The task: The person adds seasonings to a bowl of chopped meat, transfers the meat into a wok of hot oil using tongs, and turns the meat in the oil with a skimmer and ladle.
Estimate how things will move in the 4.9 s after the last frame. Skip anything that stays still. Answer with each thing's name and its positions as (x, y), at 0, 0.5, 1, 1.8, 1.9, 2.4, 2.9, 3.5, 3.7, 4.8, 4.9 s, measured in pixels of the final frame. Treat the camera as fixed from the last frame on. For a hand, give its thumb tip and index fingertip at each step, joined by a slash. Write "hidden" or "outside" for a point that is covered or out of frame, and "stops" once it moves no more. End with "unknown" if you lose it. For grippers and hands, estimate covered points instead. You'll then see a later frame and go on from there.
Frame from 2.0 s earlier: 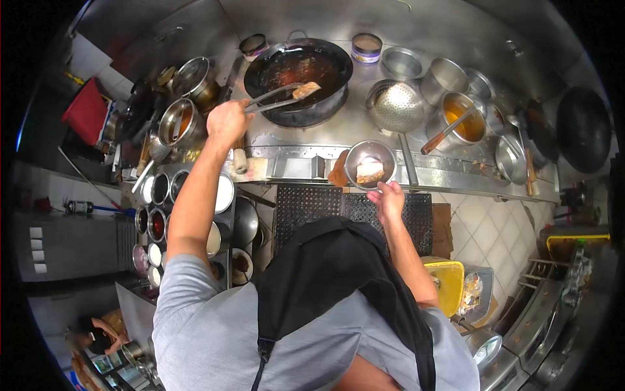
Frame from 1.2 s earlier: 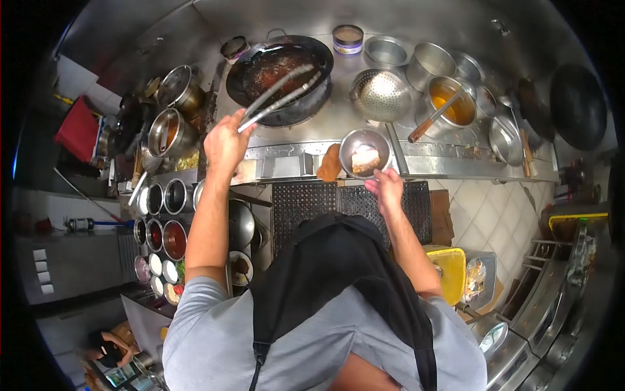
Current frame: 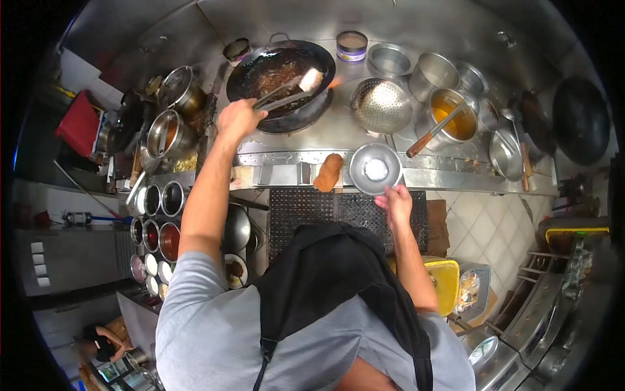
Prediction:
metal tongs: (279, 96) (282, 79) (242, 180) (248, 165) stops
small steel bowl: (375, 169) (384, 194) (353, 197) (389, 320) (398, 342) outside hidden hidden hidden hidden hidden
wire mesh skimmer: (176, 87) (176, 87) (176, 87) (176, 87) (176, 87) (176, 87) (176, 87) (175, 87) (189, 65) (255, 63) (266, 58)
left hand: (265, 114)/(255, 105) (281, 98)/(268, 99) (245, 200)/(233, 196) (272, 248)/(275, 249) (266, 254)/(267, 254) (264, 244)/(261, 248) (233, 192)/(236, 188) (171, 134)/(170, 133) (178, 144)/(177, 137) (220, 136)/(221, 121) (228, 130)/(230, 115)
right hand: (387, 187)/(391, 190) (394, 213)/(398, 216) (369, 213)/(371, 213) (377, 334)/(378, 332) (384, 352)/(385, 349) outside (390, 358)/(401, 358) (356, 327)/(371, 320) (357, 323)/(370, 317) (406, 267)/(409, 260) (411, 262)/(413, 255)

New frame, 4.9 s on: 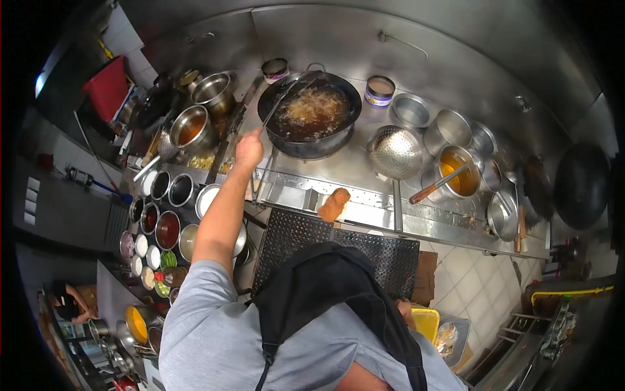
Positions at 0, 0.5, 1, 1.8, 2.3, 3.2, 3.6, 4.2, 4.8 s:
wire mesh skimmer: (302, 84) (309, 105) stops
left hand: (254, 142)/(259, 129) (264, 164)/(265, 148) (241, 298)/(243, 295) (246, 278)/(247, 277) (236, 293)/(236, 287) (241, 288)/(240, 283) stops
right hand: (394, 304)/(397, 297) (383, 307)/(384, 302) (351, 292)/(351, 289) (326, 320)/(332, 316) (326, 313)/(332, 309) (318, 325)/(321, 323) (321, 315)/(321, 313) stops

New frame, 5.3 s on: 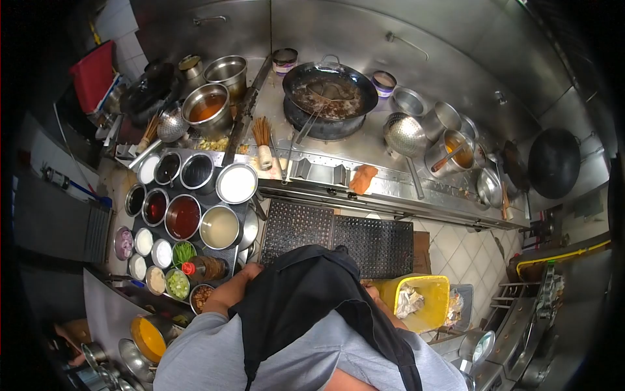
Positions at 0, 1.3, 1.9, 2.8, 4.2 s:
left hand: (266, 277)/(263, 272) (274, 291)/(278, 280) (289, 275)/(291, 276) (280, 282)/(282, 279) (304, 133)/(305, 118)
right hand: (360, 289)/(359, 287) (379, 292)/(377, 289) (383, 284)/(380, 283) (380, 288)/(378, 286) (366, 290)/(365, 291)

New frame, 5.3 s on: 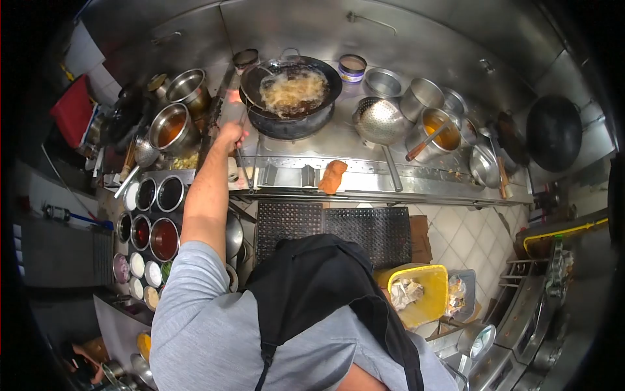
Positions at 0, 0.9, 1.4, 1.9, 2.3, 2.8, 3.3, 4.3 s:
wire mesh skimmer: (258, 86) (258, 89) (265, 91) (272, 81) (263, 84) (263, 69) (248, 65) (275, 101)
left hand: (241, 129)/(242, 121) (236, 138)/(234, 126) (237, 142)/(236, 130) (242, 137)/(239, 124) (242, 131)/(240, 119) (246, 127)/(243, 115) (230, 120)/(228, 107) (223, 125)/(228, 123)
right hand: (369, 291)/(368, 291) (370, 280)/(369, 280) (366, 294)/(367, 290) (374, 281)/(373, 281) (369, 293)/(369, 288) (372, 285)/(369, 284) (370, 289)/(369, 286) (374, 278)/(371, 274)

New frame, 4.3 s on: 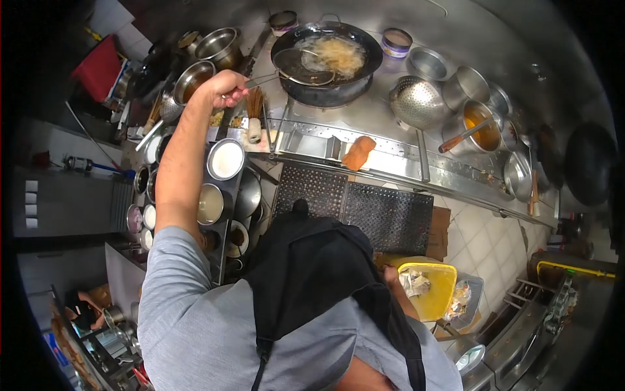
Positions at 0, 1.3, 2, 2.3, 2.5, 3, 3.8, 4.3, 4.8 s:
wire mesh skimmer: (304, 66) (302, 26) (308, 64) (304, 61) (305, 59) (331, 41) (306, 25) (311, 47) (302, 54)
left hand: (242, 88)/(249, 85) (234, 61)/(238, 53) (247, 90)/(254, 84) (252, 100)/(254, 92) (254, 103)/(256, 94) (274, 90)/(279, 78) (261, 80)/(262, 69) (263, 87)/(264, 78) (232, 90)/(239, 82)
right hand: (382, 266)/(380, 260) (366, 248)/(367, 245) (379, 262)/(380, 261) (390, 259)/(388, 254) (394, 255)/(393, 250) (394, 260)/(393, 255) (381, 265)/(381, 261) (370, 262)/(371, 260) (358, 266)/(359, 263)

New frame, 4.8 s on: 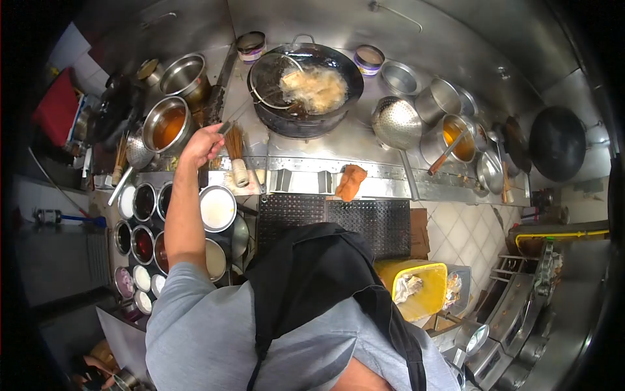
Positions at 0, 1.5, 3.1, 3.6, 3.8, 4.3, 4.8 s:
wire mesh skimmer: (276, 80) (309, 82) (305, 82) (305, 82) (305, 82) (305, 82) (311, 83)
bowl of chopped raw meat: hidden hidden (358, 379) (316, 365) (292, 300) (305, 182) (304, 184)
left hand: (221, 138)/(225, 125) (266, 159)/(265, 141) (368, 388)/(368, 386) (326, 374)/(325, 372) (289, 320)/(288, 315) (292, 195)/(291, 195) (260, 152)/(258, 133)
right hand: (360, 284)/(359, 280) (370, 256)/(368, 254) (356, 226)/(355, 226) (372, 227)/(369, 227) (362, 224)/(358, 225) (380, 245)/(381, 245) (363, 275)/(365, 276)

